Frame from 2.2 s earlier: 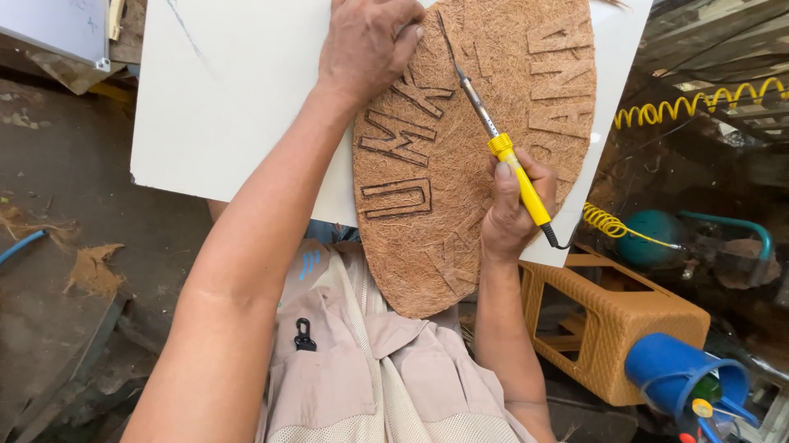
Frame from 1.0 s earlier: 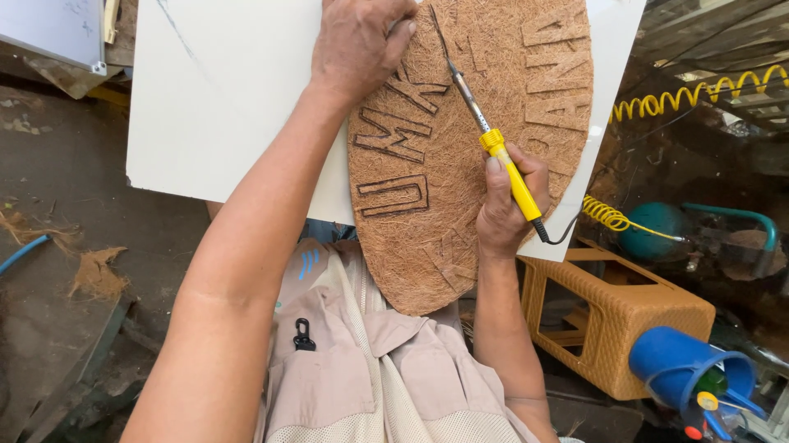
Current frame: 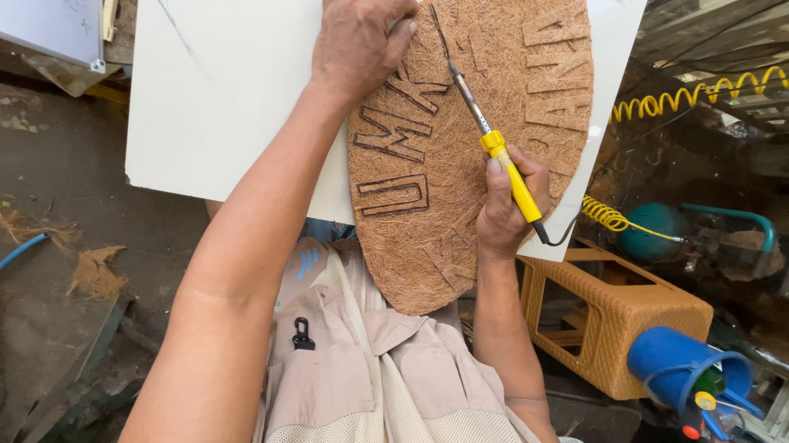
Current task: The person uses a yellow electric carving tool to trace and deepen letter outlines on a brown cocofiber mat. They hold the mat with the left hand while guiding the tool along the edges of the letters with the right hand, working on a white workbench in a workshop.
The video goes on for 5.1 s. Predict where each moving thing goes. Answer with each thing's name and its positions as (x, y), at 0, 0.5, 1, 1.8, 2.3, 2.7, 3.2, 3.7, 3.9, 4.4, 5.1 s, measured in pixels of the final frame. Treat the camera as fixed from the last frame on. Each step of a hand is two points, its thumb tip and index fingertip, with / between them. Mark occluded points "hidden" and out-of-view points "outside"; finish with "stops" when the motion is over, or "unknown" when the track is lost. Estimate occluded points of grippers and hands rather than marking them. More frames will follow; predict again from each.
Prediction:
yellow electric carving tool: (496, 148) (496, 149) (511, 156) (499, 153) (498, 154) (498, 155) (498, 156) (499, 155) (499, 155) stops
right hand: (500, 164)/(509, 153) (500, 164)/(509, 154) (514, 172)/(526, 160) (502, 169)/(512, 158) (501, 170)/(511, 160) (501, 170)/(510, 160) (502, 171)/(511, 162) (502, 171)/(512, 159) (503, 171)/(513, 161) stops

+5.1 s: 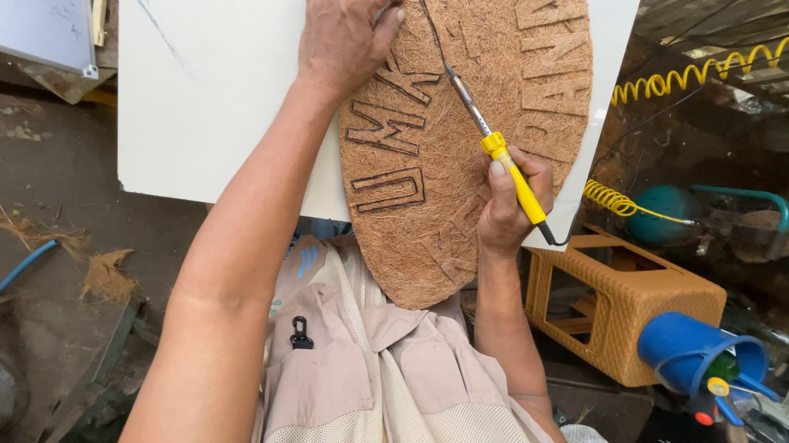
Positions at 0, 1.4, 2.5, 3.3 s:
yellow electric carving tool: (497, 150) (578, 175) (550, 77) outside
brown cocofiber mat with letters: (456, 135) (467, 137) (355, 166) (381, 142)
left hand: (401, 12)/(397, 2) (376, 48)/(363, 4) (237, 248)/(220, 205) (293, 8)/outside
right hand: (501, 166)/(511, 153) (590, 196)/(591, 180) (566, 82)/(571, 67) outside

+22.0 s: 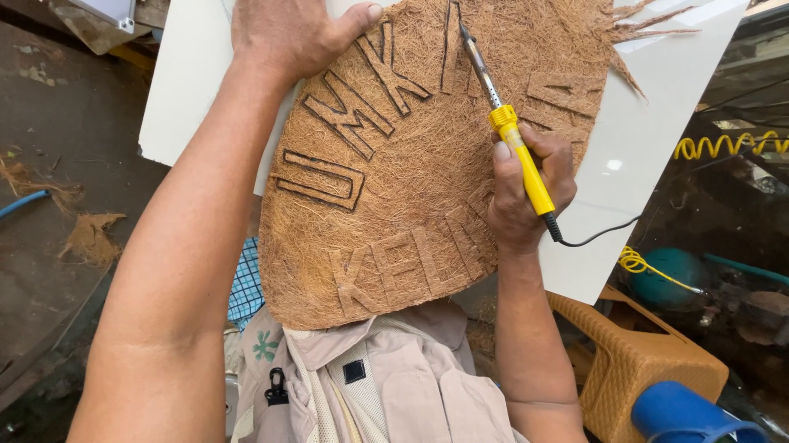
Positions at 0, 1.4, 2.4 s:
left hand: (374, 7)/(319, 9) (381, 9)/outside outside

